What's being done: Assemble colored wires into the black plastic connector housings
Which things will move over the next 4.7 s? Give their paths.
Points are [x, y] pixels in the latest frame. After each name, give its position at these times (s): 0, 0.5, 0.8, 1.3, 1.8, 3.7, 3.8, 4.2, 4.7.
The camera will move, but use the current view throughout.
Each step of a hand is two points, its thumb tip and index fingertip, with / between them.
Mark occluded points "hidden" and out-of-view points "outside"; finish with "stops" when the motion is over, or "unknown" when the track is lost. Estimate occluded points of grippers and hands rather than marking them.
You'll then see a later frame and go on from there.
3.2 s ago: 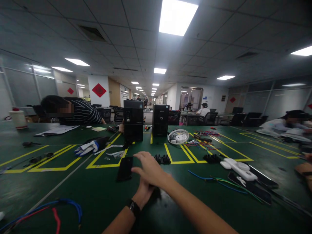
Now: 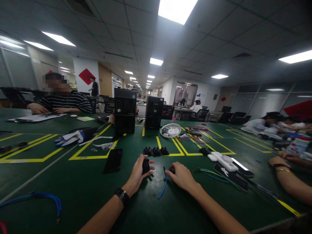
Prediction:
black connector housing: [146, 166] [139, 160] [143, 161] [145, 162] [149, 163] hidden [138, 166] [172, 153] [171, 150]
short blue wire: [164, 184] [149, 165] [148, 166] [149, 167] [151, 170] [61, 165] stops
left hand: [143, 155]/[147, 156] [135, 151]/[141, 151] [139, 151]/[145, 149] [141, 152]/[148, 151] [149, 158]/[154, 158] [138, 158]/[146, 157] [134, 156]/[143, 155] [150, 160]/[148, 156] [154, 162]/[153, 158]
right hand: [168, 170]/[171, 170] [151, 164]/[149, 170] [148, 165]/[148, 175] [148, 167]/[148, 176] [146, 172]/[148, 182] [106, 156]/[105, 150] [128, 170]/[125, 156] [174, 158]/[170, 148] [173, 153]/[170, 144]

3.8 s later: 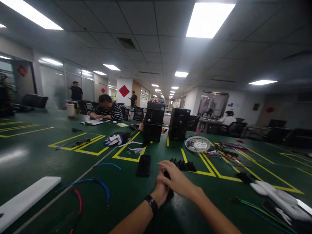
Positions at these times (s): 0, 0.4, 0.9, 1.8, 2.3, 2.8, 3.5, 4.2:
black connector housing: [167, 177] [202, 171] [200, 167] stops
black connector housing: [245, 178] [245, 178] [245, 178] [179, 184] [174, 179] stops
green and yellow wire: [268, 213] [268, 213] [268, 213] [268, 213] [268, 213] [268, 213] outside [292, 225]
left hand: [163, 166]/[171, 167] [178, 174]/[175, 169] [182, 177]/[181, 172] [173, 170]/[174, 171] [170, 168]/[174, 169] [166, 166]/[171, 168] [169, 167]/[173, 169] [169, 167]/[174, 169]
right hand: [159, 178]/[156, 164] [203, 177]/[198, 164] [201, 171]/[197, 160] [177, 192]/[175, 171] [230, 198]/[225, 199] [239, 203]/[231, 195] [255, 209]/[246, 202] [271, 198]/[265, 196]

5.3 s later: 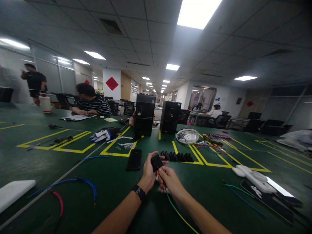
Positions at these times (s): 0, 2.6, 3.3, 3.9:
black connector housing: [156, 162] [163, 168] [199, 158] [197, 158]
black connector housing: [164, 155] [164, 155] [164, 155] [171, 156]
green and yellow wire: [176, 209] [86, 181] stops
right hand: [158, 168]/[158, 174] [153, 164]/[151, 153] [202, 161]/[198, 152] [205, 158]/[203, 147]

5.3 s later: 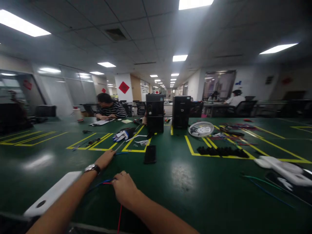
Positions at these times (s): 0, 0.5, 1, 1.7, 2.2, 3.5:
black connector housing: [202, 151] [202, 151] [202, 151] [202, 151] [202, 151] [180, 153]
short blue wire: [121, 153] [118, 153] [115, 153] [129, 179] [125, 166] [125, 166]
green and yellow wire: hidden [136, 177] [138, 172] [132, 175] hidden [123, 164]
short dark green wire: [266, 182] [266, 182] [266, 182] [266, 182] [246, 172] [190, 158]
long blue wire: [105, 182] [125, 172] [131, 172] [129, 175] [113, 164] [113, 164]
right hand: [114, 187]/[112, 186] [141, 169]/[140, 165] [245, 180]/[241, 173] [244, 179]/[238, 171] [250, 174]/[245, 173] [190, 157]/[189, 160]

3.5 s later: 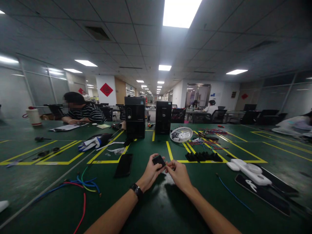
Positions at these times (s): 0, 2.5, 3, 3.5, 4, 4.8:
black connector housing: [158, 161] hidden [160, 171] [157, 167] [159, 166] [162, 167]
thin blue wire: [234, 194] [234, 194] [197, 171] [159, 172] [160, 171] [163, 174]
short dark green wire: [167, 166] [74, 188] stops
right hand: [167, 166]/[166, 168] [141, 156]/[142, 156] [196, 173]/[196, 175] [163, 169]/[168, 175] [163, 169]/[167, 175] [164, 171]/[167, 178]

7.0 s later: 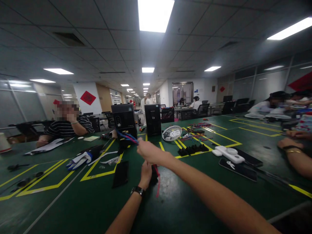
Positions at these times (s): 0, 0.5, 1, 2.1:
black connector housing: [154, 174] [159, 161] stops
short blue wire: [128, 136] [208, 168] [217, 170] [214, 172]
green and yellow wire: [131, 138] [210, 168] [218, 169] [212, 170]
thin blue wire: [129, 136] [207, 170] [215, 172] [212, 173]
short dark green wire: [130, 138] [209, 167] [217, 168] [212, 169]
red wire: [139, 144] [213, 172] [222, 175] [219, 176]
long blue wire: [132, 139] [205, 171] [212, 174] [210, 176]
left hand: [152, 159]/[154, 160] [160, 149]/[159, 150] [181, 154]/[177, 146] [180, 156]/[181, 150]
right hand: [142, 153]/[139, 150] [223, 176]/[216, 171] [229, 178]/[226, 174] [210, 162]/[209, 160]

